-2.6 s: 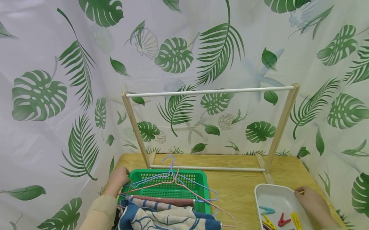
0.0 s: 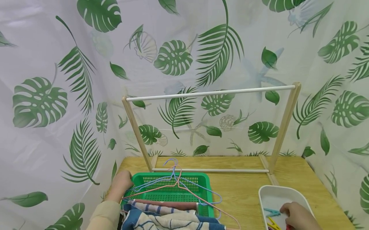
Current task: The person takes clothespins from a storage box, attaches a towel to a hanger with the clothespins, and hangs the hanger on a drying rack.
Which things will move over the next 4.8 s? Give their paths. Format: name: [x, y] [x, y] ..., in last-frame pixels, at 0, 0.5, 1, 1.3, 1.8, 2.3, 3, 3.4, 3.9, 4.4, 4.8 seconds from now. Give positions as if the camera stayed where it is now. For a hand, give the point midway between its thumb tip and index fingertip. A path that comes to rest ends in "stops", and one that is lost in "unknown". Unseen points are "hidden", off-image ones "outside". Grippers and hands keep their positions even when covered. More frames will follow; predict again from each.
red clothespin: [289, 227] hidden hidden hidden [286, 211] [284, 210] [279, 206] [276, 205] [271, 200] [266, 199] [264, 199]
left hand: [142, 177] [142, 177] [142, 178] [142, 178] [142, 178] [142, 178] [142, 175] [145, 172] [156, 170] [169, 171] [174, 172]

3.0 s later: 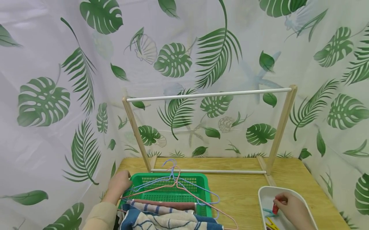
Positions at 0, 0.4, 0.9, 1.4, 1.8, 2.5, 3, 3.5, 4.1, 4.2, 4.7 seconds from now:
red clothespin: [276, 206] [273, 205] [268, 201] [263, 200] [261, 199] [258, 200] [257, 202] [254, 201] [255, 201] [256, 201] [255, 198]
left hand: [141, 175] [144, 172] [155, 170] [168, 172] [173, 172] [177, 178] [180, 181] [182, 180] stops
right hand: [273, 193] [271, 191] [266, 186] [263, 184] [262, 184] [257, 185] stops

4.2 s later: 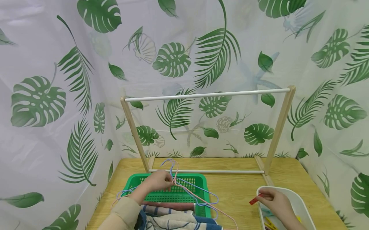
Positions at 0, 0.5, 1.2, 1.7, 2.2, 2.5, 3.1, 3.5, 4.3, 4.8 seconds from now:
red clothespin: [254, 201] [253, 197] [245, 190] [242, 188] [242, 184] [246, 177] [247, 172] [243, 165] [244, 153] [246, 146]
pink wire hanger: [175, 183] [174, 183] [174, 181] [176, 181] [174, 167] [173, 157] [171, 143] [171, 131] [174, 111] [176, 101]
blue and white Doraemon towel: [174, 223] [173, 222] [172, 221] [171, 220] [168, 213] [165, 207] [162, 202] [165, 197] [170, 188] [175, 182]
left hand: [180, 179] [180, 178] [181, 175] [182, 173] [181, 159] [179, 151] [178, 138] [178, 126] [181, 106] [183, 98]
right hand: [255, 187] [254, 185] [248, 179] [247, 177] [247, 173] [250, 169] [254, 162] [250, 157] [251, 149] [254, 143]

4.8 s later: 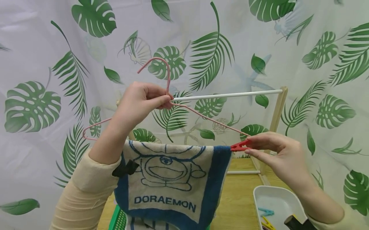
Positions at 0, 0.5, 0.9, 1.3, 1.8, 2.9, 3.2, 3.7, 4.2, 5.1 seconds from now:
red clothespin: [240, 146] [247, 141] [249, 141] [248, 143] [247, 149] [244, 145] [242, 145] [242, 146] [241, 146] [234, 141]
pink wire hanger: [171, 103] [173, 99] [177, 99] [182, 102] [187, 105] [185, 107] [183, 109] [183, 109] [180, 110] [167, 107]
blue and white Doraemon towel: [170, 182] [176, 179] [180, 180] [182, 181] [182, 183] [183, 185] [182, 185] [183, 185] [182, 185] [177, 185]
left hand: [178, 100] [181, 93] [185, 95] [190, 98] [195, 101] [192, 103] [190, 104] [190, 105] [188, 105] [176, 102]
right hand: [248, 144] [255, 140] [257, 139] [254, 139] [249, 144] [243, 139] [244, 140] [245, 141] [249, 142] [254, 140]

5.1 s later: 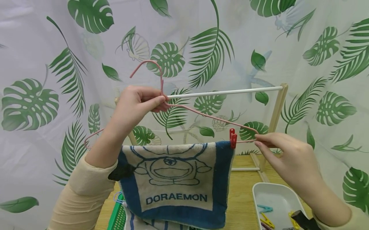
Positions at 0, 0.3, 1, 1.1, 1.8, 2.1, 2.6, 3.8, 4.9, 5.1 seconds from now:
red clothespin: [233, 139] [231, 140] [222, 141] [219, 142] [210, 151] [207, 159] [205, 175] [204, 194] [205, 202] [206, 202]
pink wire hanger: [165, 105] [159, 104] [144, 103] [141, 104] [137, 115] [136, 124] [143, 137] [154, 157] [162, 167] [161, 169]
blue and white Doraemon towel: [175, 183] [173, 184] [163, 186] [161, 186] [154, 192] [153, 197] [154, 202] [158, 210] [163, 213] [163, 213]
left hand: [174, 100] [169, 101] [155, 99] [153, 100] [149, 111] [148, 118] [154, 131] [163, 151] [170, 160] [171, 161]
right hand: [253, 138] [259, 141] [262, 144] [263, 144] [270, 149] [271, 152] [272, 159] [277, 171] [273, 189] [271, 191]

